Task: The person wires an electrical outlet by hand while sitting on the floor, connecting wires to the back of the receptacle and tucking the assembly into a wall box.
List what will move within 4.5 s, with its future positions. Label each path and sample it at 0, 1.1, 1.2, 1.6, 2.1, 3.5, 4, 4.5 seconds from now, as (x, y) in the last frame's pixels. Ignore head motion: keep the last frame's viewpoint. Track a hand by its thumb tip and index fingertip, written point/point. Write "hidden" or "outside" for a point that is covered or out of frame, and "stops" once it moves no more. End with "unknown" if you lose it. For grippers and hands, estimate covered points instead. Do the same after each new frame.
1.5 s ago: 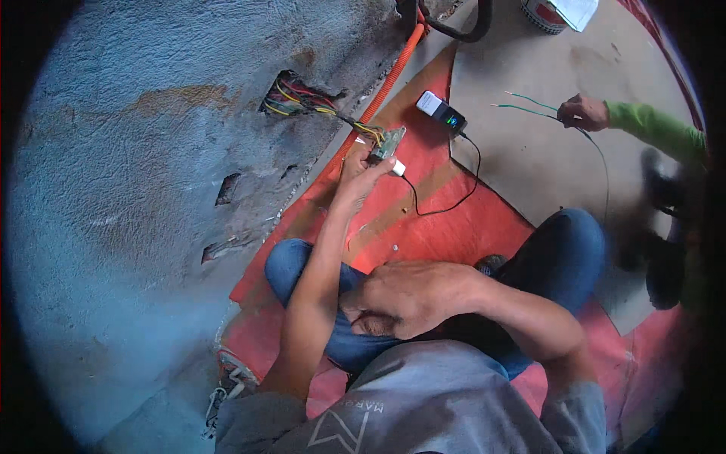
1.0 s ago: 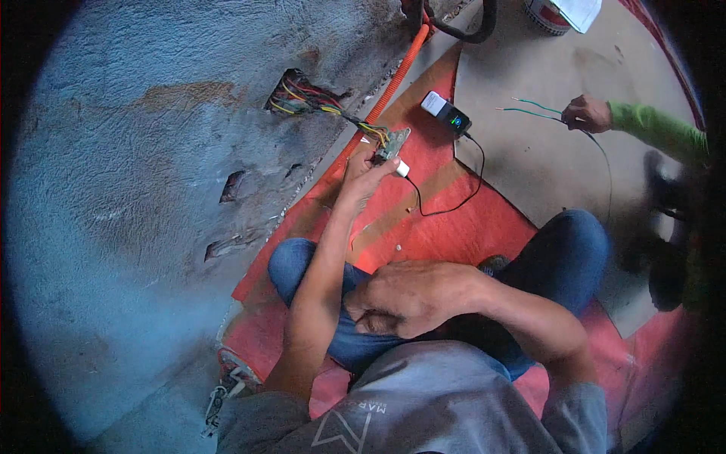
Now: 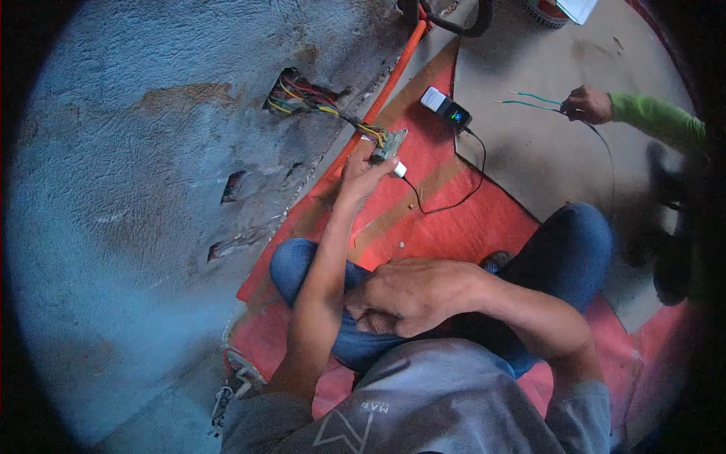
left hand: (400, 155)/(394, 150) (396, 156)/(390, 149) (395, 157)/(388, 151) (395, 155)/(391, 147) (394, 159)/(387, 152) (390, 151)/(377, 148) (392, 158)/(384, 149) (389, 168)/(380, 161)
right hand: (369, 324)/(375, 312) (377, 318)/(370, 308) (375, 317)/(369, 306) (373, 313)/(369, 304) (373, 312)/(370, 302) (379, 310)/(374, 301) (379, 307)/(374, 298) (407, 149)/(417, 139)

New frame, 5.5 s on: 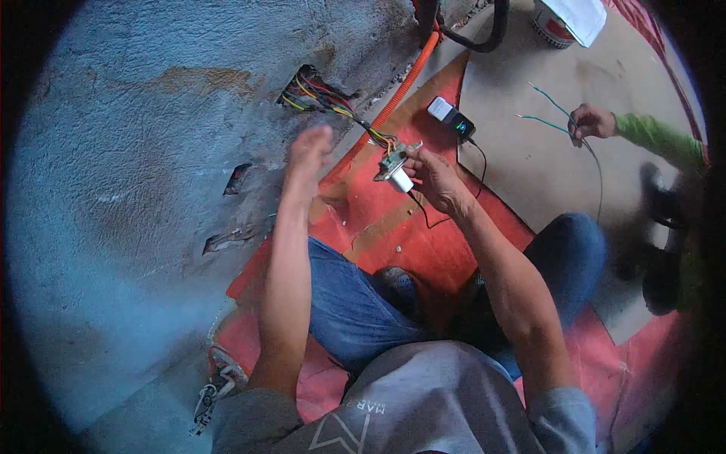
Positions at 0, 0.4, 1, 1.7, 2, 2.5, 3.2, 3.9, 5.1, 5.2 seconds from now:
left hand: (330, 129)/(329, 128) (299, 98)/(304, 96) (293, 100)/(300, 101) (293, 103)/(297, 105) (294, 104)/(289, 105) (308, 108)/(300, 90) (313, 102)/(314, 92) (314, 91)/(315, 90) (315, 106)/(313, 89) (314, 106)/(313, 89)
right hand: (413, 146)/(401, 150) (416, 147)/(403, 151) (412, 146)/(401, 150) (411, 146)/(400, 151) (410, 148)/(400, 152) (411, 149)/(401, 153) (409, 152)/(398, 154) (405, 154)/(396, 153) (398, 158)/(405, 137) (397, 158)/(406, 137)

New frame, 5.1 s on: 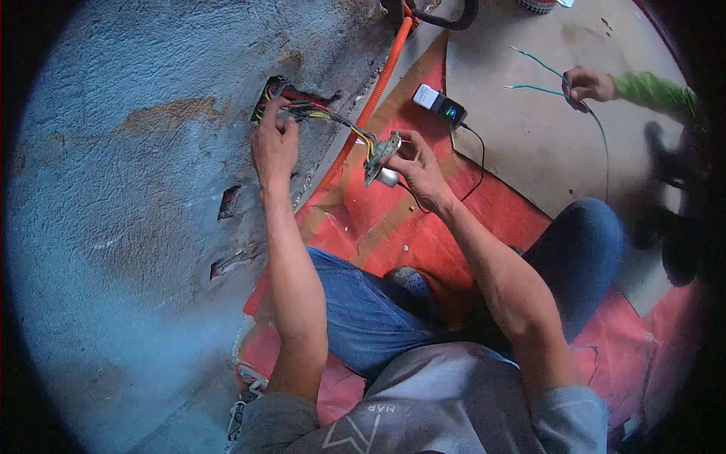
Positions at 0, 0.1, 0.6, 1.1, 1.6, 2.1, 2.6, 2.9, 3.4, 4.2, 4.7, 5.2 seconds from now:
outlet receptacle with white charger: (381, 158) (380, 158) (383, 154) (383, 156) (378, 162) (378, 163) (372, 165) (373, 166) (375, 167) (375, 157) (372, 145) (372, 145)
left hand: (290, 118)/(285, 101) (289, 118)/(285, 101) (289, 119)/(285, 102) (290, 114)/(287, 99) (291, 105)/(279, 98) (291, 101)/(275, 110) (296, 113)/(293, 115) (282, 100)/(277, 96) (270, 106)/(272, 101) (273, 104)/(273, 98) (277, 102)/(280, 99) (284, 99)/(289, 93)
right hand: (384, 156)/(390, 133) (383, 157)/(390, 133) (382, 158)/(390, 130) (382, 159)/(390, 132) (396, 139)/(386, 143) (400, 134)/(383, 139) (396, 135)/(378, 148) (399, 135)/(382, 145) (393, 138)/(378, 144) (392, 136)/(385, 139) (396, 132)/(398, 125) (416, 319)/(329, 323)

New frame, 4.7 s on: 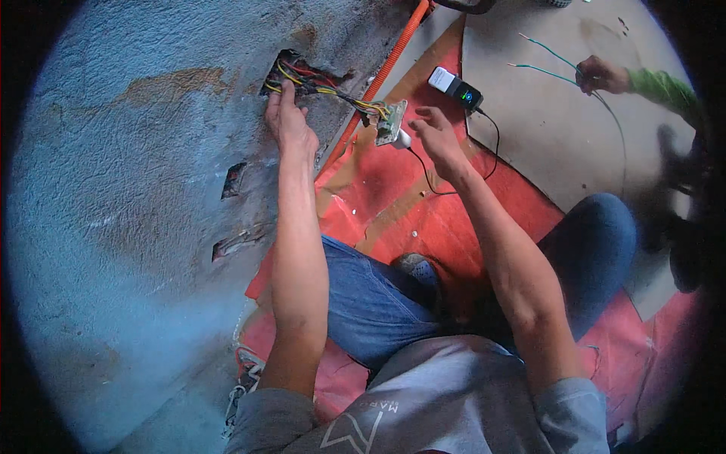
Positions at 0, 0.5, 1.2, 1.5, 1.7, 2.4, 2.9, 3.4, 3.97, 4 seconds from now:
left hand: (286, 78)/(289, 75) (293, 75)/(299, 69) (284, 80)/(286, 75) (287, 76)/(289, 73) (284, 79)/(289, 74) (289, 76)/(292, 72) (288, 76)/(290, 73) (286, 80)/(291, 78) (308, 86)/(295, 77) (306, 85)/(292, 76)
right hand: (409, 113)/(411, 106) (466, 301)/(355, 307) (581, 64)/(577, 68) (574, 82)/(563, 84) (572, 112)/(545, 108) (434, 93)/(423, 83) (474, 136)/(472, 130) (474, 125)/(471, 124) stops

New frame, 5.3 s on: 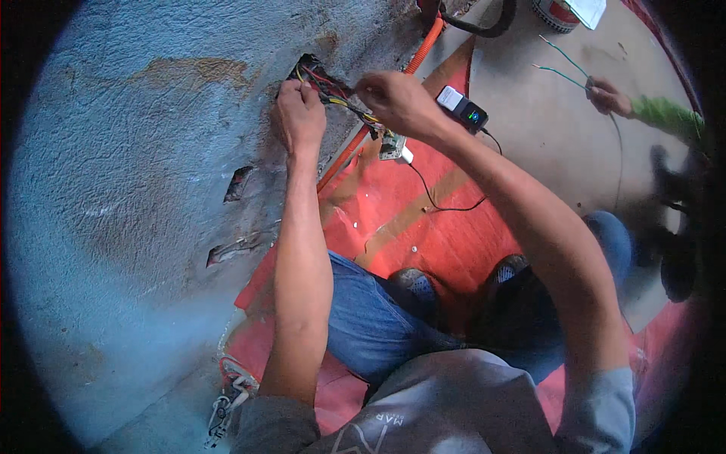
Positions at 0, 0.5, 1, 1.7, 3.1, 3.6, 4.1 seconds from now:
left hand: (305, 82)/(301, 86) (309, 78)/(309, 83) (308, 79)/(307, 83) (309, 77)/(310, 81) (318, 77)/(313, 79) (310, 86)/(304, 87) (314, 82)/(309, 83)
right hand: (366, 92)/(362, 88) (318, 73)/(329, 66) (315, 69)/(333, 68) (320, 63)/(337, 60) (350, 77)/(350, 71) (322, 65)/(326, 59) (327, 71)/(335, 64)

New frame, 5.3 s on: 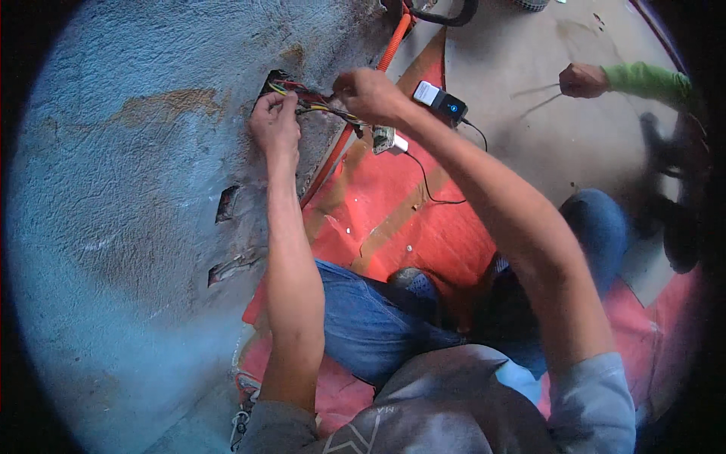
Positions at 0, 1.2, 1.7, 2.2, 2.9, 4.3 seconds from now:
right hand: (342, 94)/(337, 88) (466, 164)/(466, 157) (449, 161)/(451, 157) (446, 160)/(450, 158) (455, 158)/(455, 152) (466, 142)/(466, 128)

